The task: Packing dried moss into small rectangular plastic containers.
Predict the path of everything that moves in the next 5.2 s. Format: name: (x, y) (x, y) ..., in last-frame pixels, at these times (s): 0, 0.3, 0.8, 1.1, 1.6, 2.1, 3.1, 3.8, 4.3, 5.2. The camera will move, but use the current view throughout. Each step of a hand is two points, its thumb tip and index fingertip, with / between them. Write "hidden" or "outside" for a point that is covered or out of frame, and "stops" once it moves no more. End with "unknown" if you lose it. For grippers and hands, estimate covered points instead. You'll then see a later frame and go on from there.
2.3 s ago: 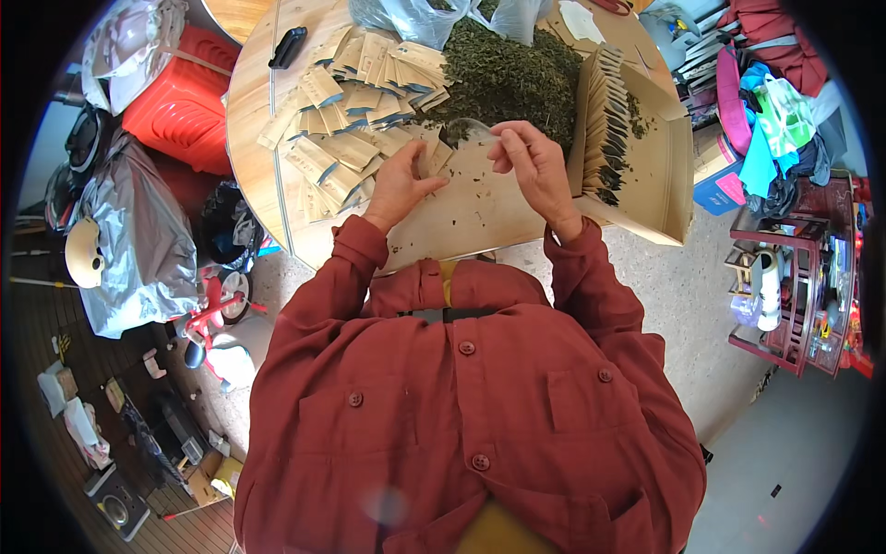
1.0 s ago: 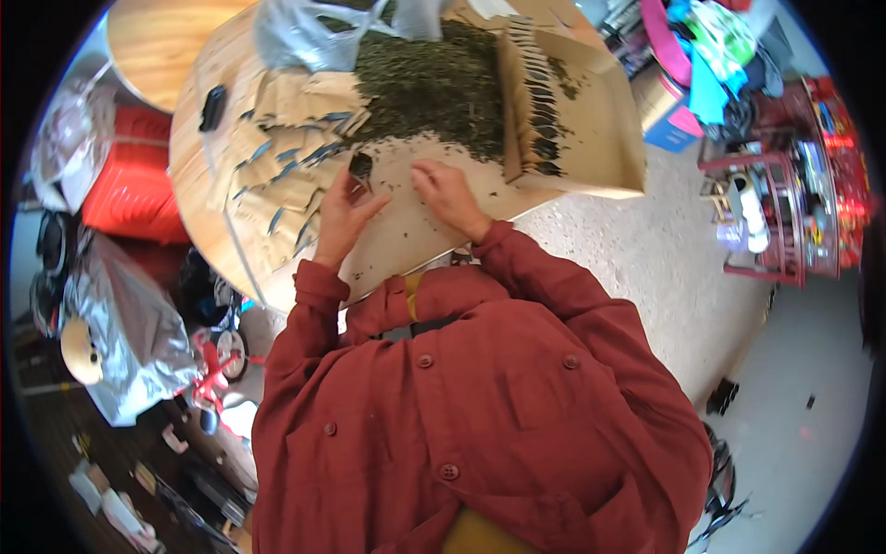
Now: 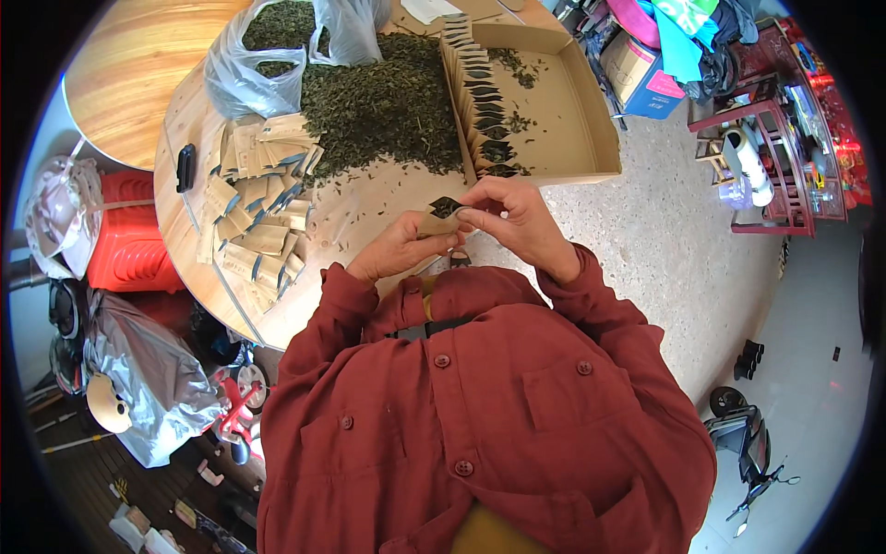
kraft paper pouch: (440, 217) (540, 205) (554, 175) (548, 173) (542, 174) (524, 173) (499, 173) stops
left hand: (454, 245)/(466, 237) (451, 192)/(454, 163) (489, 180)/(511, 152) (490, 176)/(507, 154) (489, 178)/(506, 154) (487, 177)/(503, 152) (489, 187)/(503, 136) (486, 181)/(501, 134) (456, 118)/(437, 89) (463, 63)/(435, 55)
right hand: (465, 218)/(462, 213) (569, 205)/(566, 200) (577, 183)/(572, 175) (573, 177)/(568, 168) (564, 177)/(560, 170) (542, 178)/(540, 170) (513, 174)/(517, 170) (524, 166)/(533, 148) (543, 67)/(528, 62) (493, 51)/(472, 56)

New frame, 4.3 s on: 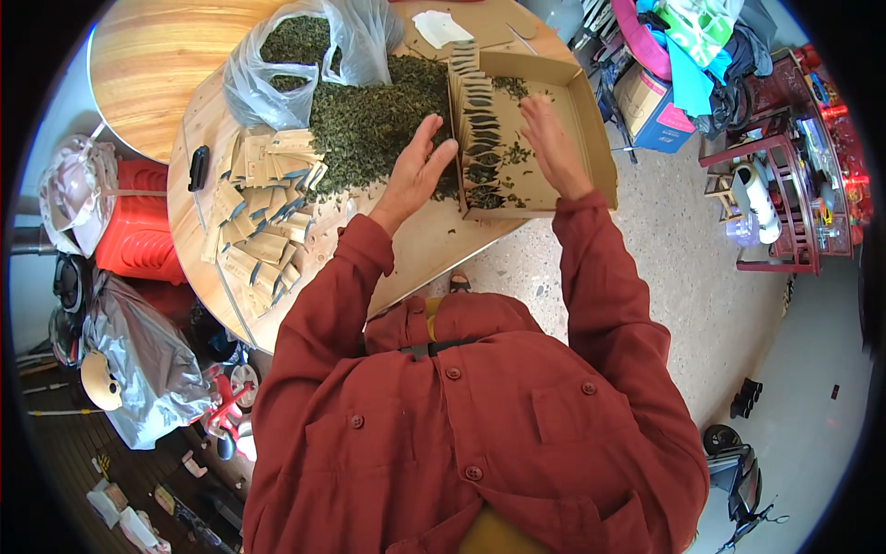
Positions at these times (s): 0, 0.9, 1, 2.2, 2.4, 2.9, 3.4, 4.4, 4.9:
kraft paper pouch: hidden hidden hidden hidden hidden hidden (280, 232) (295, 232) (319, 253)
left hand: (453, 148)/(439, 117) (467, 92)/(443, 82) (468, 91)/(444, 80) (482, 138)/(456, 114) unknown
right hand: (544, 100)/(533, 94) (498, 82)/(480, 85) (497, 81)/(479, 83) (501, 105)/(476, 104) (499, 103)/(472, 108) (508, 96)/(483, 95) (392, 225)/(376, 200) (325, 224)/(321, 221) (350, 232)/(356, 238)

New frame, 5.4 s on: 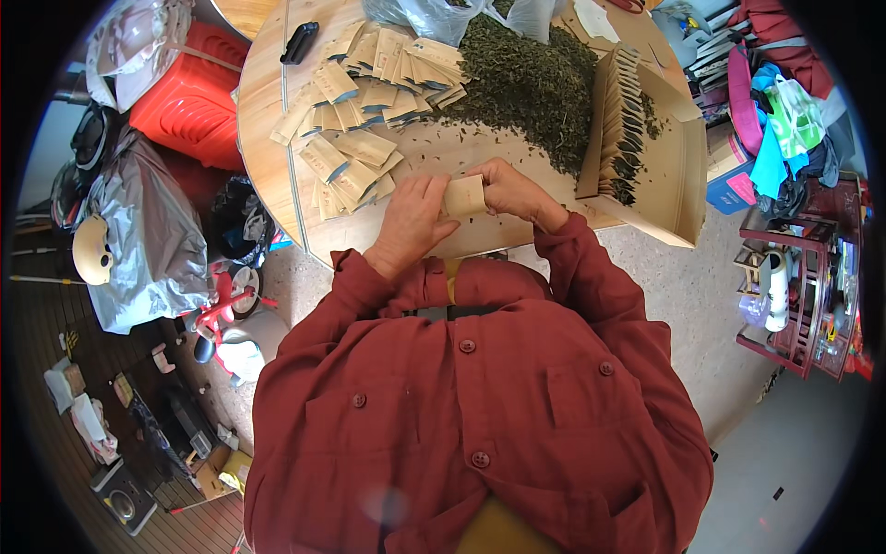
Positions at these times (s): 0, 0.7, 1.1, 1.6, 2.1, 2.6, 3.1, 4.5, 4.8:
kraft paper pouch: (464, 195) (427, 192) (429, 193) (429, 196) (444, 181) (451, 156) stops
clear plastic spoon: hidden hidden hidden (501, 138) (510, 116) (496, 133) (472, 152) (499, 124) (473, 142)
left hand: (451, 219)/(448, 180) (431, 217)/(417, 177) (435, 215)/(421, 169) (438, 221)/(424, 181) (452, 208)/(436, 167) (452, 184)/(435, 148) stops
right hand: (465, 197)/(455, 197) (469, 178)/(467, 167) (452, 171)/(452, 169) (511, 136)/(501, 148) (528, 117)/(519, 120) (544, 141)/(525, 142) (491, 167)/(483, 154) (535, 129)/(517, 131) (504, 155)/(498, 150)

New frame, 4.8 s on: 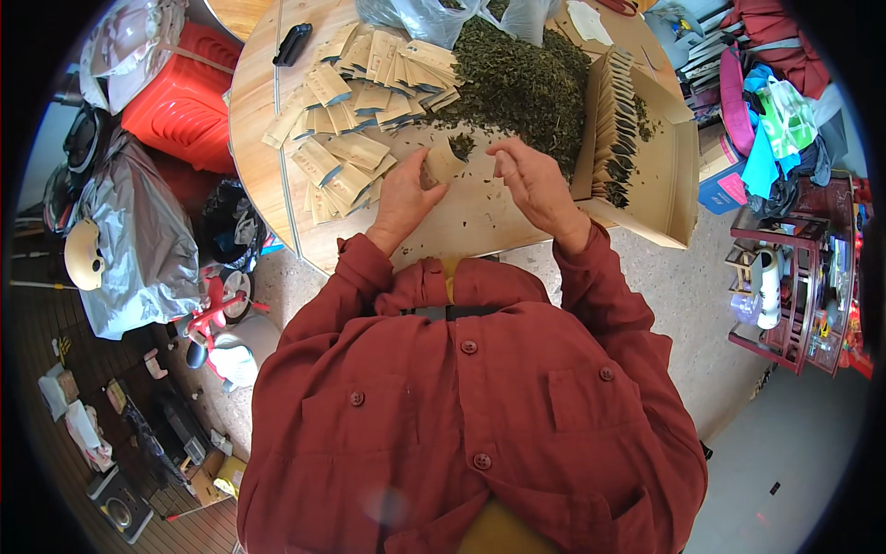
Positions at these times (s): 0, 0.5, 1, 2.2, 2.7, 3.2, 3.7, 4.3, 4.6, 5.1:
kraft paper pouch: (444, 161) (443, 159) (449, 166) (441, 156) (433, 157) (430, 160) (435, 148) (434, 149) (436, 150) (526, 193)
clear plastic spoon: (467, 145) (485, 145) (514, 128) (468, 157) (487, 136) (500, 122) (480, 122) (490, 126) hidden hidden
left hand: (444, 186)/(428, 150) (443, 188)/(426, 152) (451, 194)/(441, 154) (446, 186)/(431, 149) (444, 190)/(432, 150) (440, 193)/(430, 155) (438, 179)/(422, 143) (454, 182)/(447, 143) (455, 181)/(451, 142) (522, 238)/(557, 187)
right hand: (498, 159)/(492, 154) (503, 159)/(503, 156) (525, 128)/(521, 137) (490, 170)/(483, 153) (499, 175)/(491, 189) (510, 116)/(503, 123) (520, 130)/(507, 128) (508, 150)/(503, 136) (483, 175)/(480, 160) (581, 199)/(569, 173)

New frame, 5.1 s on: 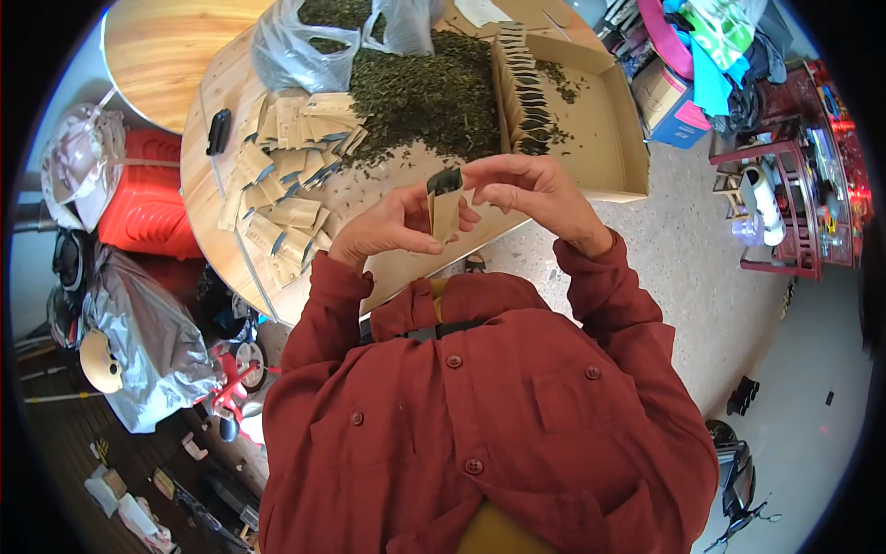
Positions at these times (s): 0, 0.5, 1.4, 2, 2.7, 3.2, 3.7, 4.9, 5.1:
kraft paper pouch: (444, 204) (540, 200) (550, 50) (534, 45) stops
small bunch of dried moss scraps: (558, 80) (558, 80) (558, 80) (558, 80) (558, 80) (561, 81) (556, 82) (564, 106) (560, 108)
left hand: (441, 251)/(469, 188) (474, 256)/(514, 212) (476, 272)/(483, 244) (480, 267)/(483, 243) stops
right hand: (488, 194)/(469, 172) (566, 183)/(563, 177) (559, 44)/(559, 45) (541, 36)/(540, 37) (543, 37)/(539, 31) (557, 71)/(551, 63) (551, 80)/(546, 76) (573, 93)/(569, 88) (570, 100)/(568, 96)

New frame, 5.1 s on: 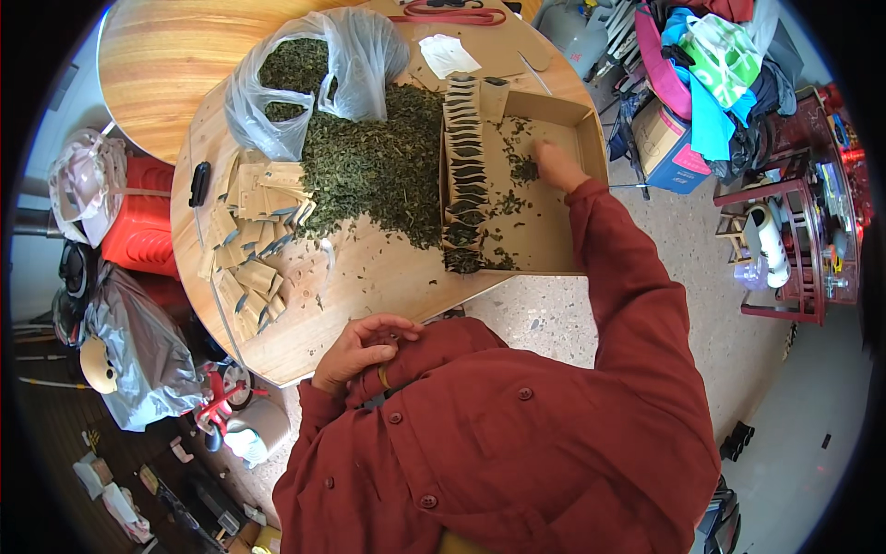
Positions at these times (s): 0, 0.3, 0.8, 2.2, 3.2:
small bunch of dried moss scraps: (523, 168) (522, 167) (517, 191) (496, 206) (533, 197)
right hand: (541, 154)/(539, 149) (524, 133)/(519, 124) (537, 179)/(527, 171) (512, 211)/(496, 196) (512, 241)/(498, 237)

